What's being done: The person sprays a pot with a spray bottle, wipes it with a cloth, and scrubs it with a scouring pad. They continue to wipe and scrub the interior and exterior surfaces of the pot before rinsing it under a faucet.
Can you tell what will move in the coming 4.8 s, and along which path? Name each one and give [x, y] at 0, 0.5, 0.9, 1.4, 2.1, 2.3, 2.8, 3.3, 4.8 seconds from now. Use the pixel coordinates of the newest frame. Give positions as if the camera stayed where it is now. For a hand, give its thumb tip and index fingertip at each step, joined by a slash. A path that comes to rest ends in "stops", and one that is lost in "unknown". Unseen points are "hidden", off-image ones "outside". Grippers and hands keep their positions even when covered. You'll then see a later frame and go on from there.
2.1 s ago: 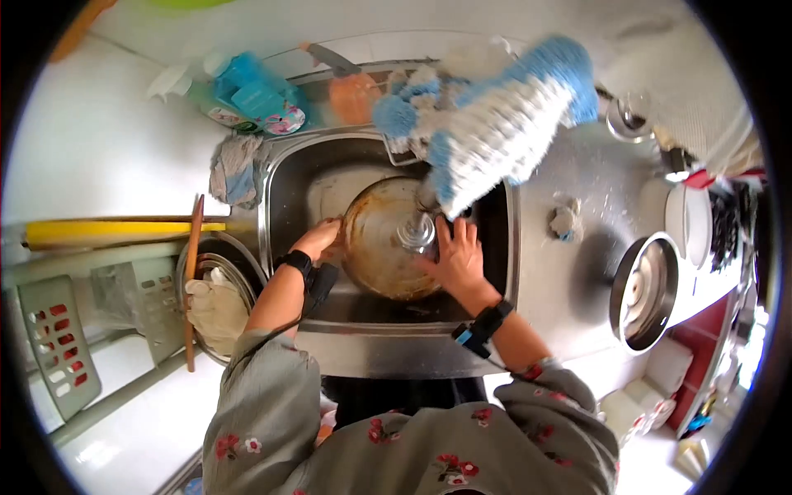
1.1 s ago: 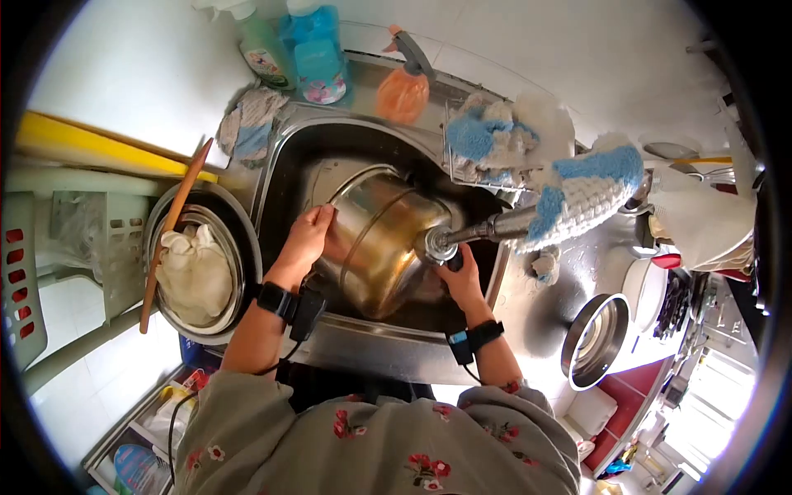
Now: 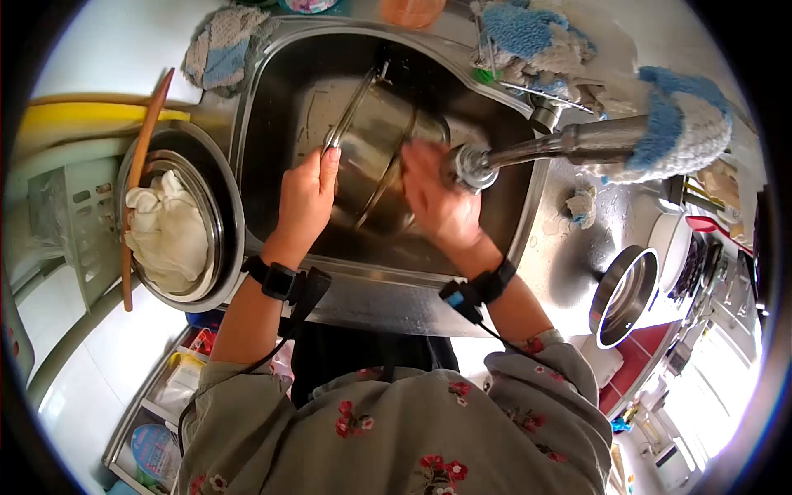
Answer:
stained stainless steel pot: [384, 151] [371, 158] [374, 158] [383, 153] [394, 155] [395, 153] [399, 157] [406, 164] [404, 170]
steel wool scouring pad: [422, 190] [383, 182] [432, 149] [423, 167] [441, 148] [434, 160] [424, 193] [430, 183] [451, 184]
left hand: [336, 151]/[333, 168] [323, 161]/[317, 167] [333, 153]/[322, 175] [341, 142]/[330, 171] [362, 140]/[350, 161] [363, 134]/[352, 149] [372, 132]/[364, 149] [371, 127]/[360, 146] [357, 155]/[354, 167]
right hand: [410, 184]/[407, 158] [390, 210]/[378, 189] [416, 195]/[410, 171] [432, 184]/[432, 158] [438, 181]/[438, 157] [434, 198]/[431, 171] [428, 226]/[426, 218] [423, 212]/[421, 196] [433, 198]/[445, 169]

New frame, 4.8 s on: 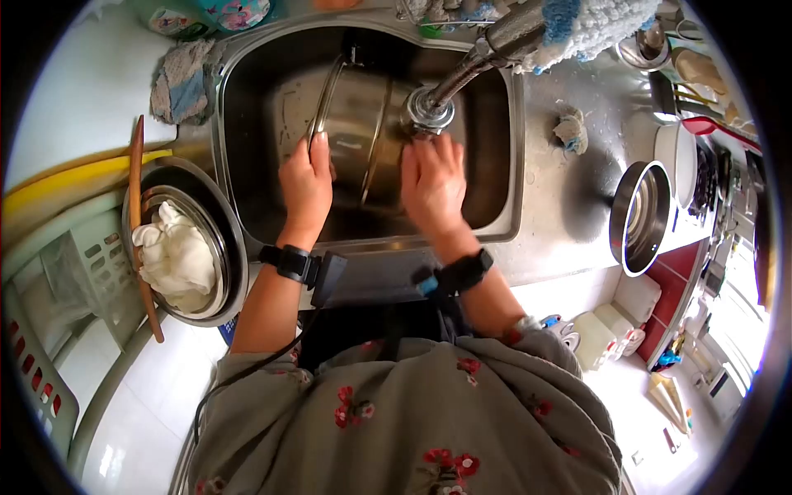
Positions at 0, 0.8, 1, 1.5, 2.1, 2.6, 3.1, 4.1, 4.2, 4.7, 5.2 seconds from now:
steel wool scouring pad: [421, 139] [419, 176] [428, 153] [436, 134] [444, 144] [443, 97] [448, 128] [435, 81] [421, 99] hidden hidden
left hand: [321, 137]/[325, 150] [327, 137]/[330, 164] [327, 140]/[330, 166] [328, 136]/[332, 163] [334, 136]/[337, 161] [323, 136]/[323, 153] [325, 136]/[322, 158] [324, 138]/[324, 152] [320, 139]/[319, 150] [312, 146]/[309, 145] [324, 133]/[321, 139]
right hand: [408, 157]/[410, 126] [393, 203]/[413, 171] [401, 184]/[424, 150] [418, 162]/[436, 131] [424, 172]/[444, 143] [435, 117]/[441, 97] [436, 154]/[449, 127] [431, 108]/[431, 88] [423, 135]/[417, 118] [423, 113]/[420, 99] [425, 170]/[412, 149]

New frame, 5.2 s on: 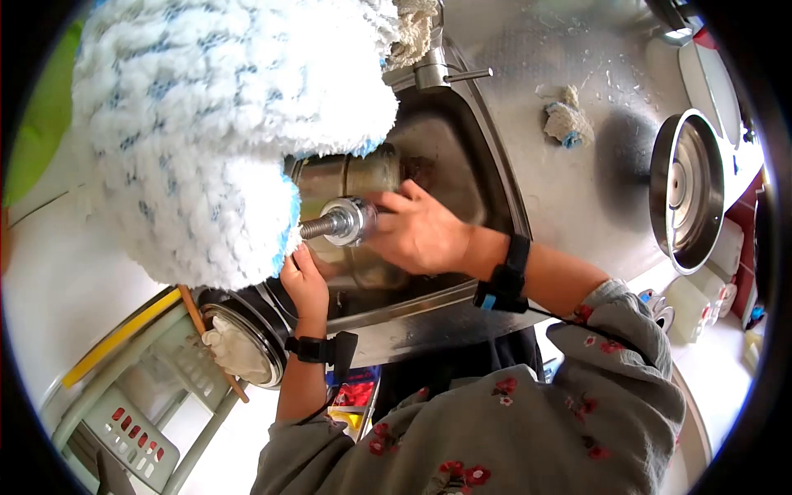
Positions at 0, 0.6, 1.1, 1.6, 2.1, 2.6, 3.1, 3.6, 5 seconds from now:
steel wool scouring pad: hidden [380, 195] [384, 203] [387, 197] [375, 232] [382, 241] [393, 226] [396, 202] [406, 242]
right hand: [390, 252]/[371, 237] [378, 232]/[375, 221] [388, 241]/[371, 218] [395, 233]/[378, 204] [388, 252]/[372, 232] [393, 272]/[380, 250] [390, 258]/[389, 232] [393, 233]/[396, 205] [397, 271]/[408, 238]

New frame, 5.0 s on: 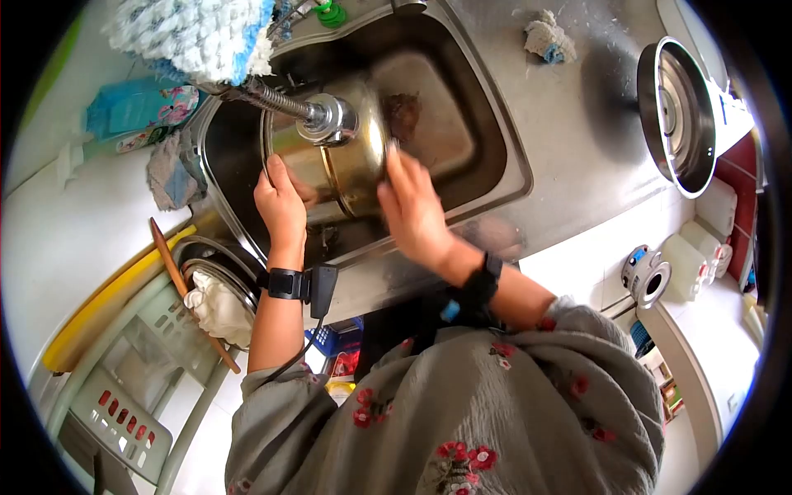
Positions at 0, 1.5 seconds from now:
stained stainless steel pot: [324, 151] [308, 155]
steel wool scouring pad: [392, 153] [319, 164]
left hand: [276, 156]/[292, 163] [267, 176]/[281, 181]
right hand: [384, 187]/[394, 148] [334, 178]/[310, 163]

